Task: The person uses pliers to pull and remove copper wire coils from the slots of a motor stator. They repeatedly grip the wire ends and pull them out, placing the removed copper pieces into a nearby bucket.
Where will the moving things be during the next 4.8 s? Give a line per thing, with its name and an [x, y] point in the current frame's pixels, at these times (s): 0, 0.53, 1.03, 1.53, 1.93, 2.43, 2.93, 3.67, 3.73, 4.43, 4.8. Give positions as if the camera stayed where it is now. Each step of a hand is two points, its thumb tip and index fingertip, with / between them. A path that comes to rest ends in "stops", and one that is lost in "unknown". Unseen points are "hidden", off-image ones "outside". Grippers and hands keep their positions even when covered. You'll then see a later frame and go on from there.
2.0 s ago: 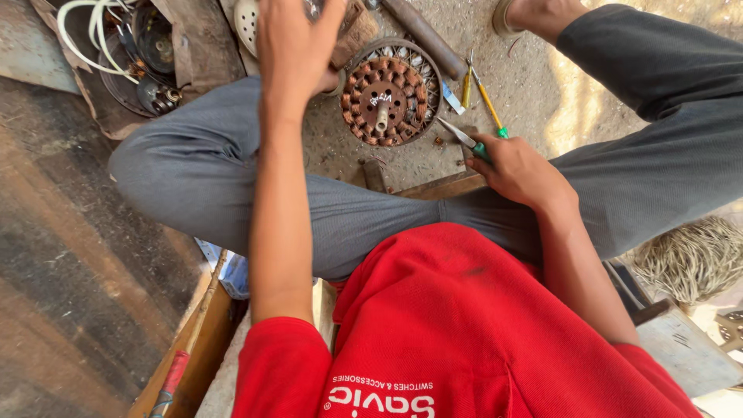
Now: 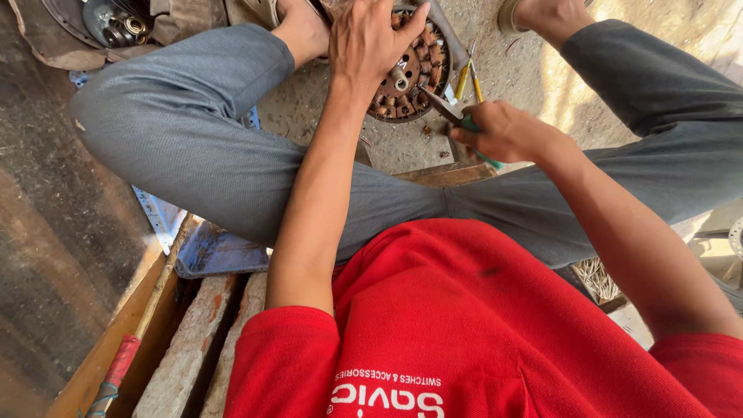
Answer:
green-handled needle-nose pliers: [462, 122] [464, 115] [455, 132] [470, 92] [456, 114] [455, 131] [456, 89] [463, 82] [463, 86] [461, 86] [471, 96]
small copper coil piece: hidden hidden hidden hidden hidden hidden [435, 43] [471, 8] [469, 14] outside hidden
left hand: [426, 6]/outside [434, 4]/outside [429, 7]/[393, 2] [423, 7]/outside [402, 11]/outside [395, 14]/[371, 20] outside/[376, 11] [478, 41]/outside [478, 46]/[483, 5] outside outside
right hand: [458, 128]/[475, 135] [459, 129]/[469, 117] [442, 134]/[428, 147] [468, 102]/[470, 64] [468, 145]/[479, 106] [451, 152]/[433, 142] [453, 78]/[445, 108] [462, 81]/[442, 96] [462, 86]/[440, 99] [458, 101]/[440, 105] [468, 115]/[468, 111]

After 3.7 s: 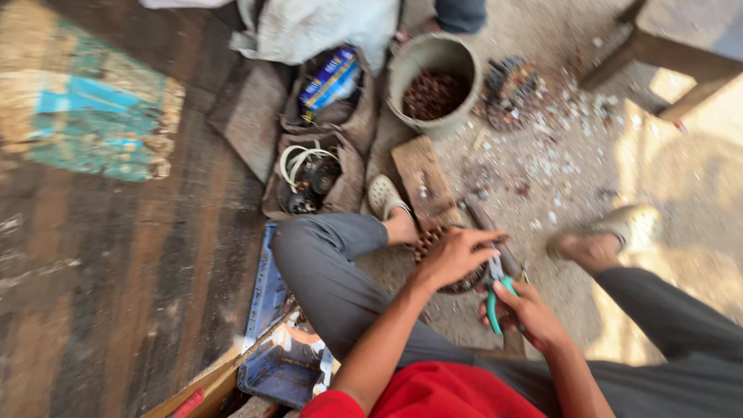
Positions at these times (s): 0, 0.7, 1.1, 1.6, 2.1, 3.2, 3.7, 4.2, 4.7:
green-handled needle-nose pliers: [500, 286] [496, 283] [507, 295] [504, 312] [511, 303] [502, 291] [504, 293] [496, 287] [502, 295]
small copper coil piece: [499, 238] [430, 103] hidden hidden hidden hidden hidden hidden hidden
left hand: [497, 255]/[503, 234] [442, 105]/[424, 77] [440, 196]/[434, 186] [465, 230]/[455, 225] [469, 232]/[457, 223] unknown
right hand: [498, 284]/[482, 291] [491, 293]/[480, 294] [503, 308]/[505, 306] [502, 325]/[506, 316] [510, 316]/[512, 303] [501, 305]/[507, 293] [505, 314]/[517, 307] [491, 303]/[501, 298] [504, 309]/[508, 302]

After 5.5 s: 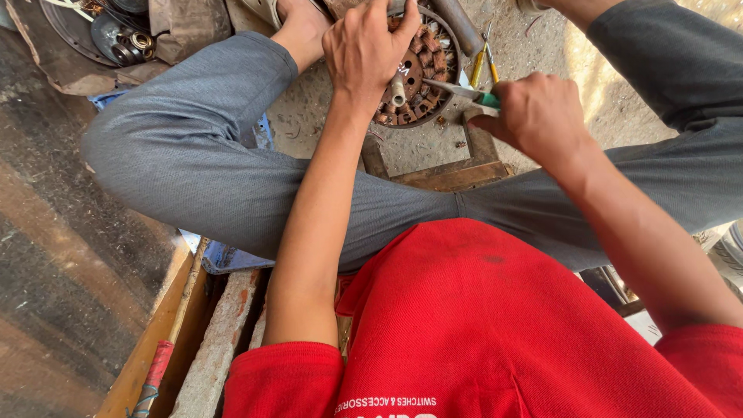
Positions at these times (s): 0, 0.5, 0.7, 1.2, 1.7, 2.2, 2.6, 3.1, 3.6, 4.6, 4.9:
green-handled needle-nose pliers: [477, 98] [478, 93] [486, 73] [467, 108] [459, 99] [483, 50] [472, 39] [458, 57] [522, 33] [487, 43] [505, 38]
round motor stator with copper coils: [403, 78] [406, 73] [405, 74] [399, 76] [402, 80] [403, 77] [402, 75] [399, 75] [396, 63] [412, 87] [412, 87]
small copper coil piece: hidden hidden hidden hidden hidden hidden hidden [434, 29] outside hidden hidden
left hand: outside outside/[385, 8] outside/[383, 13] outside/[375, 9] outside/[381, 5] outside/[386, 1] outside outside outside [535, 6]/outside outside
right hand: [476, 129]/[511, 113] [481, 123]/[489, 96] [498, 94]/[511, 58] [476, 102]/[459, 135] [443, 132]/[446, 129] [496, 71]/[489, 16] [496, 44]/[490, 20] [466, 50]/[458, 25] [482, 52]/[461, 24] [480, 73]/[480, 10] [510, 71]/[516, 2]

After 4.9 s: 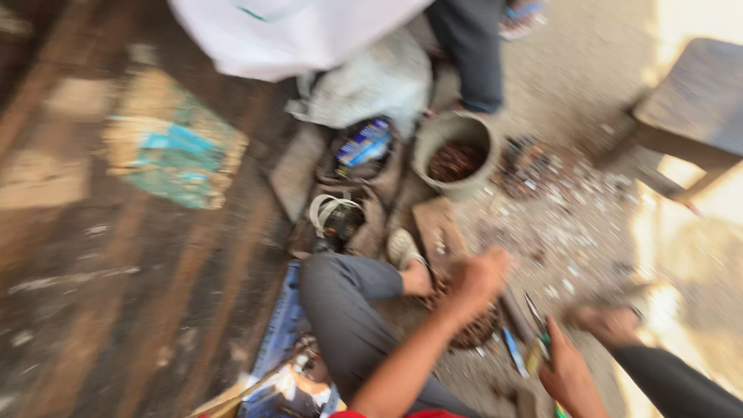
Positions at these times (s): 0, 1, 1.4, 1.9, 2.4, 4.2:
green-handled needle-nose pliers: [542, 332] [534, 369] [517, 378] [526, 372] [518, 390] [502, 373]
left hand: [504, 266]/[503, 266] [464, 287]/[470, 290] [457, 299]/[452, 321] [486, 314]/[468, 332] [460, 274]/[460, 276] unknown
right hand: [548, 358]/[549, 312] [545, 392]/[534, 367] [530, 403]/[522, 380] [544, 398]/[529, 371] [536, 416]/[517, 379] [491, 380]/[500, 375]

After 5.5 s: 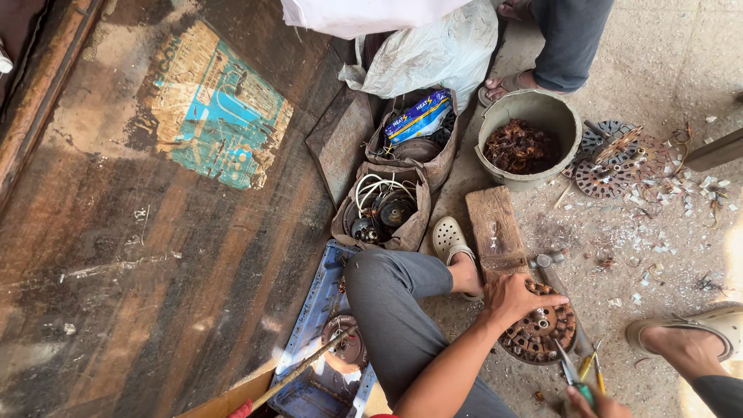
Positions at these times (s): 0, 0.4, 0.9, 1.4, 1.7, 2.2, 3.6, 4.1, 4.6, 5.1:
green-handled needle-nose pliers: [576, 383] [581, 370] [597, 399] [567, 400] [593, 408] [595, 414] [603, 381] [605, 387] [612, 384] [595, 402]
small copper coil piece: hidden [570, 327] [590, 327] [557, 318] hidden hidden hidden hidden hidden hidden
left hand: [567, 303]/[534, 296] [565, 303]/[538, 294] [583, 338]/[595, 314] [553, 318]/[561, 302] [527, 206]/[498, 182] [536, 278]/[524, 272] [560, 297]/[538, 296] [565, 302]/[538, 305] [564, 299]/[535, 301] [562, 297]/[535, 297]
right hand: [561, 382]/[573, 369] [569, 359]/[563, 355] [594, 412]/[568, 406] outside/[543, 406] outside/[571, 404] outside/[595, 411] [598, 397]/[610, 381] [619, 409]/[603, 379] [618, 412]/[625, 383] [595, 417]/outside

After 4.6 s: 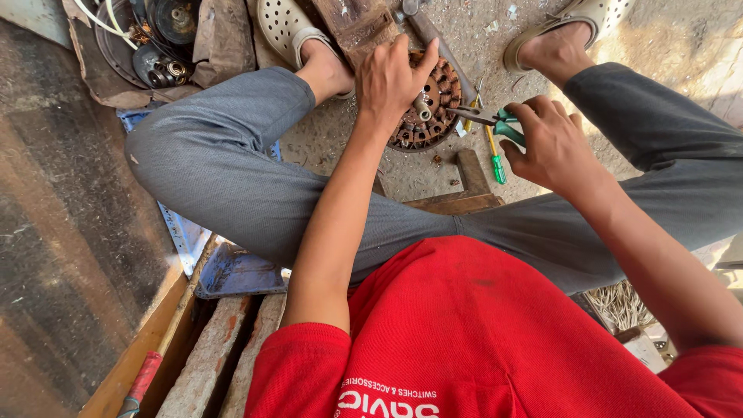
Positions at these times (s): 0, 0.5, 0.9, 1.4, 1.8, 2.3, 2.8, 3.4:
green-handled needle-nose pliers: [496, 122] [481, 142] [498, 105] [483, 138] [487, 141] [497, 115] [484, 145] [551, 127]
small copper coil piece: hidden hidden hidden [455, 91] [457, 103] [452, 109] [458, 101] [552, 62]
left hand: [435, 43]/[405, 61] [432, 42]/[404, 56] [430, 42]/[401, 57] [423, 33]/[402, 60] stops
right hand: [503, 146]/[507, 115] [483, 157]/[489, 160] [505, 123]/[515, 90] [500, 128]/[477, 162] [487, 165]/[487, 158] [515, 122]/[512, 95] [480, 163]/[479, 178] [545, 167]/[533, 168]

